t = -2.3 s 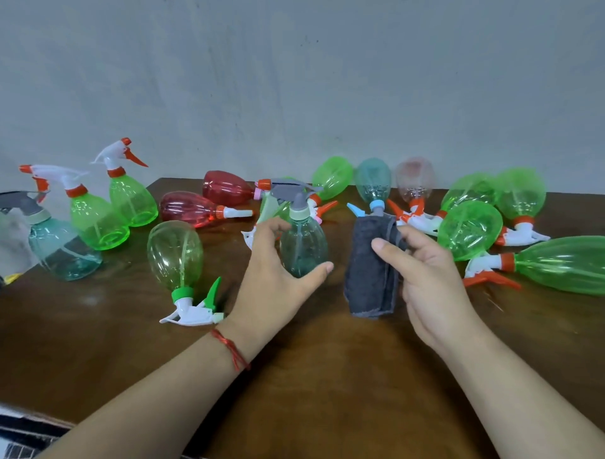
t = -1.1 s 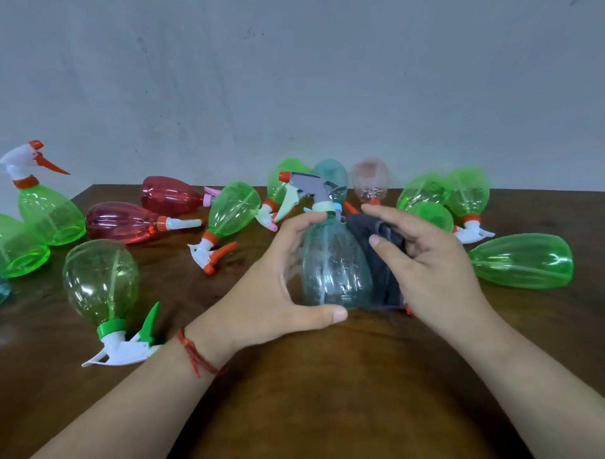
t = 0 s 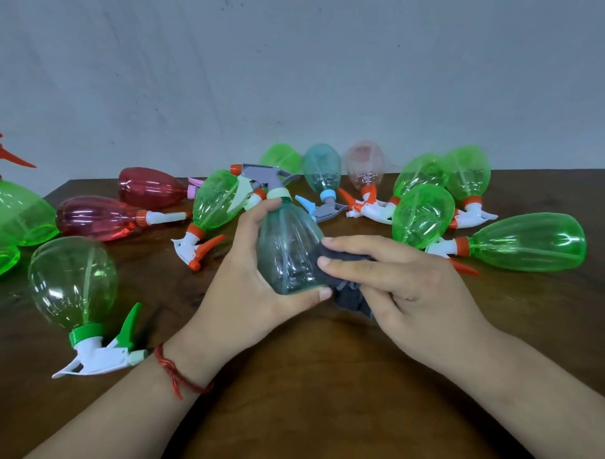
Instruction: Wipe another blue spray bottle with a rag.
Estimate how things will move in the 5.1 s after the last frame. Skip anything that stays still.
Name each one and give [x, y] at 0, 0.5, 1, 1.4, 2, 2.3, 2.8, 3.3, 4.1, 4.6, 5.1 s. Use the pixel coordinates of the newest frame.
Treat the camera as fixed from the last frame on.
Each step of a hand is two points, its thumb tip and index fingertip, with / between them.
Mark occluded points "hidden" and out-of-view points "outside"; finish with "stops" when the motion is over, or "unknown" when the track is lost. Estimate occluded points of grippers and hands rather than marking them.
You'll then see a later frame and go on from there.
blue-green spray bottle with grey trigger head: [288, 241] [300, 251] [328, 269] [331, 273] [296, 245] [294, 243] [331, 268] [296, 242] [324, 272] [289, 242] [337, 276]
dark grey rag: [346, 282] [349, 281] [377, 259] [378, 262] [343, 275] [339, 275] [375, 258] [343, 274] [366, 267] [341, 280] [376, 256]
left hand: [329, 294]/[284, 203] [332, 307]/[300, 211] [338, 341]/[321, 235] [345, 319]/[347, 228] [333, 295]/[294, 207] [334, 291]/[291, 205] [348, 324]/[325, 226] [328, 289]/[290, 204] [337, 333]/[326, 230] [325, 289]/[287, 209] [348, 338]/[331, 237]
right hand: [365, 272]/[324, 257] [365, 267]/[328, 241] [376, 248]/[350, 221] [379, 251]/[351, 228] [365, 275]/[329, 263] [363, 275]/[323, 265] [372, 246]/[344, 219] [373, 270]/[330, 254] [372, 255]/[342, 229] [369, 272]/[323, 265] [379, 246]/[349, 224]

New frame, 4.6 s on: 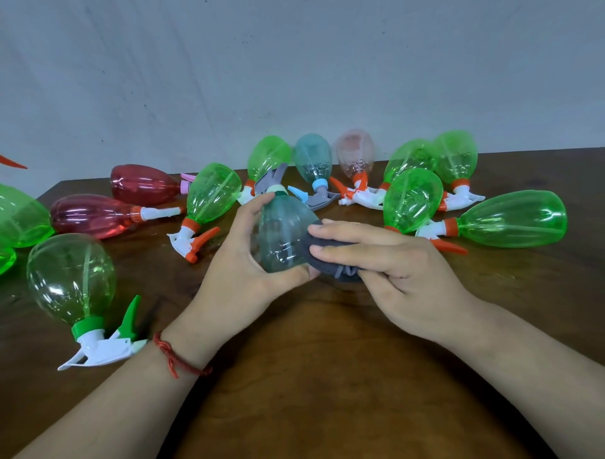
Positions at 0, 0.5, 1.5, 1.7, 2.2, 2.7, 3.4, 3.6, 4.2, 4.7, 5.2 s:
blue-green spray bottle with grey trigger head: [283, 228] [330, 258] [290, 228] [319, 249] [303, 239] [291, 233] [310, 244] [277, 226] [315, 245] [322, 257] [290, 233]
dark grey rag: [334, 261] [367, 238] [349, 261] [367, 242] [352, 251] [348, 260] [355, 249] [337, 261] [363, 245] [358, 247] [340, 263]
left hand: [319, 271]/[279, 196] [343, 316]/[323, 221] [322, 266]/[282, 196] [329, 297]/[304, 214] [332, 287]/[296, 201] [323, 275]/[282, 196] [334, 293]/[307, 205] [315, 266]/[274, 194] [335, 295]/[307, 205] [336, 299]/[332, 232] [325, 276]/[287, 197]
right hand: [360, 253]/[315, 247] [369, 228]/[339, 207] [367, 246]/[327, 225] [365, 231]/[337, 205] [373, 245]/[331, 222] [371, 251]/[323, 225] [370, 244]/[331, 221] [363, 256]/[315, 239] [366, 234]/[333, 206] [374, 244]/[334, 220] [367, 257]/[321, 241]

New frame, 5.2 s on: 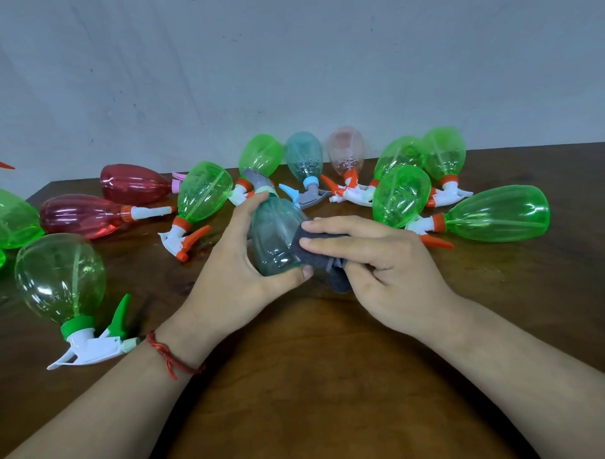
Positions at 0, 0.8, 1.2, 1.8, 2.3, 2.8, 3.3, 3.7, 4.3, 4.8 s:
blue-green spray bottle with grey trigger head: [278, 230] [316, 254] [273, 227] [313, 253] [312, 253] [281, 231] [319, 248] [278, 228] [312, 236] [305, 236]
dark grey rag: [326, 259] [343, 230] [326, 260] [345, 233] [346, 238] [331, 257] [356, 225] [329, 252] [353, 217] [340, 233]
left hand: [313, 272]/[274, 194] [336, 315]/[312, 208] [312, 269]/[268, 190] [331, 310]/[309, 212] [330, 308]/[312, 211] [312, 271]/[275, 196] [325, 313]/[305, 211] [315, 275]/[275, 189] [328, 294]/[298, 197] [329, 288]/[299, 196]
right hand: [353, 253]/[307, 237] [361, 235]/[324, 207] [350, 252]/[308, 235] [357, 234]/[322, 207] [358, 234]/[328, 213] [354, 247]/[318, 228] [359, 230]/[336, 196] [354, 248]/[313, 225] [355, 224]/[331, 189] [355, 234]/[322, 205]

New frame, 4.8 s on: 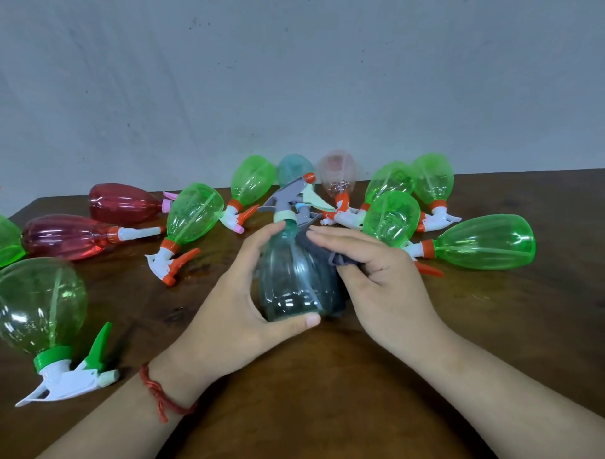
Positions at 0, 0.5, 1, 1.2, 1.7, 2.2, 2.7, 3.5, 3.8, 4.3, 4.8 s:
blue-green spray bottle with grey trigger head: [294, 265] [268, 249] [309, 271] [300, 267] [261, 249] [302, 274] [258, 248] [243, 246] [246, 251] [225, 229] [255, 240]
dark grey rag: [329, 262] [316, 278] [344, 246] [334, 255] [315, 286] [341, 252] [313, 283] [286, 264] [296, 273] [281, 308] [312, 297]
left hand: [317, 320]/[288, 224] [303, 298]/[264, 212] [321, 337]/[303, 231] [318, 327]/[293, 231] [295, 295]/[254, 217] [317, 330]/[290, 233] [299, 287]/[255, 215] [254, 235]/[240, 207] [244, 231]/[230, 205] [250, 230]/[203, 195] [286, 263]/[242, 211]
right hand: [345, 262]/[311, 235] [336, 270]/[301, 242] [347, 258]/[328, 222] [344, 258]/[318, 226] [336, 279]/[299, 253] [345, 260]/[320, 226] [340, 279]/[298, 251] [312, 287]/[264, 274] [323, 267]/[283, 234] [292, 283]/[273, 258] [314, 270]/[294, 242]

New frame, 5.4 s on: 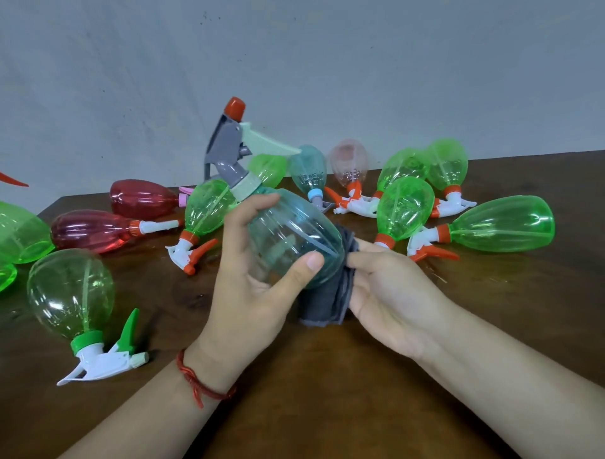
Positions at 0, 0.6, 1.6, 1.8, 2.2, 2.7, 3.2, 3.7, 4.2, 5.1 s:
blue-green spray bottle with grey trigger head: [286, 230] [265, 223] [320, 272] [320, 274] [320, 273] [294, 250] [297, 251] [291, 251] [306, 247] [306, 238]
dark grey rag: [329, 292] [330, 295] [354, 197] [346, 205] [360, 195] [352, 246] [346, 235] [361, 252] [358, 277] [366, 258]
left hand: [311, 250]/[273, 196] [294, 242]/[257, 190] [350, 299]/[325, 225] [349, 301]/[324, 228] [350, 303]/[328, 228] [322, 275]/[292, 208] [331, 273]/[293, 210] [322, 270]/[287, 206] [314, 255]/[297, 215] [291, 246]/[278, 213]
right hand: [332, 263]/[307, 238] [333, 267]/[310, 258] [352, 229]/[324, 200] [351, 238]/[319, 215] [357, 226]/[321, 200] [372, 231]/[336, 208] [367, 235]/[335, 209] [373, 228]/[352, 205] [356, 252]/[335, 233] [368, 237]/[348, 213]

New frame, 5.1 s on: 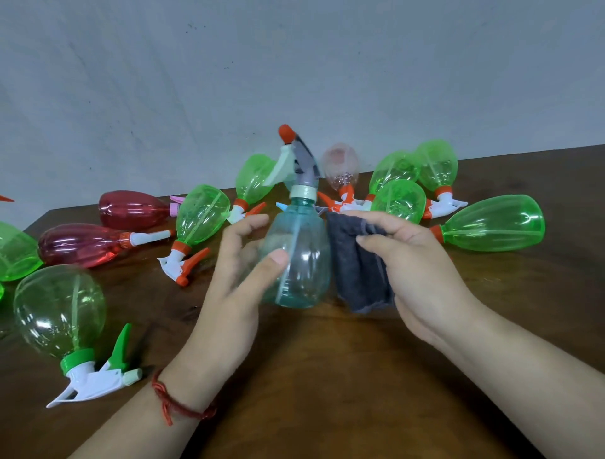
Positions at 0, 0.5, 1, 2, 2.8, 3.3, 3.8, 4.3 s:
blue-green spray bottle with grey trigger head: [298, 246] [293, 256] [321, 273] [315, 274] [316, 272] [316, 279] [293, 261] [278, 251]
dark grey rag: [359, 263] [354, 274] [365, 203] [343, 209] [381, 212] [380, 227] [371, 237] [370, 249]
left hand: [283, 255]/[269, 222] [322, 274]/[290, 230] [341, 311]/[318, 243] [328, 293]/[312, 242] [324, 296]/[305, 241] [325, 302]/[304, 244] [310, 283]/[289, 224] [297, 268]/[270, 218]
right hand: [361, 242]/[340, 219] [356, 250]/[335, 227] [381, 211]/[361, 179] [370, 226]/[335, 202] [387, 197]/[373, 165] [378, 211]/[371, 176] [378, 212]/[364, 191] [382, 221]/[359, 208]

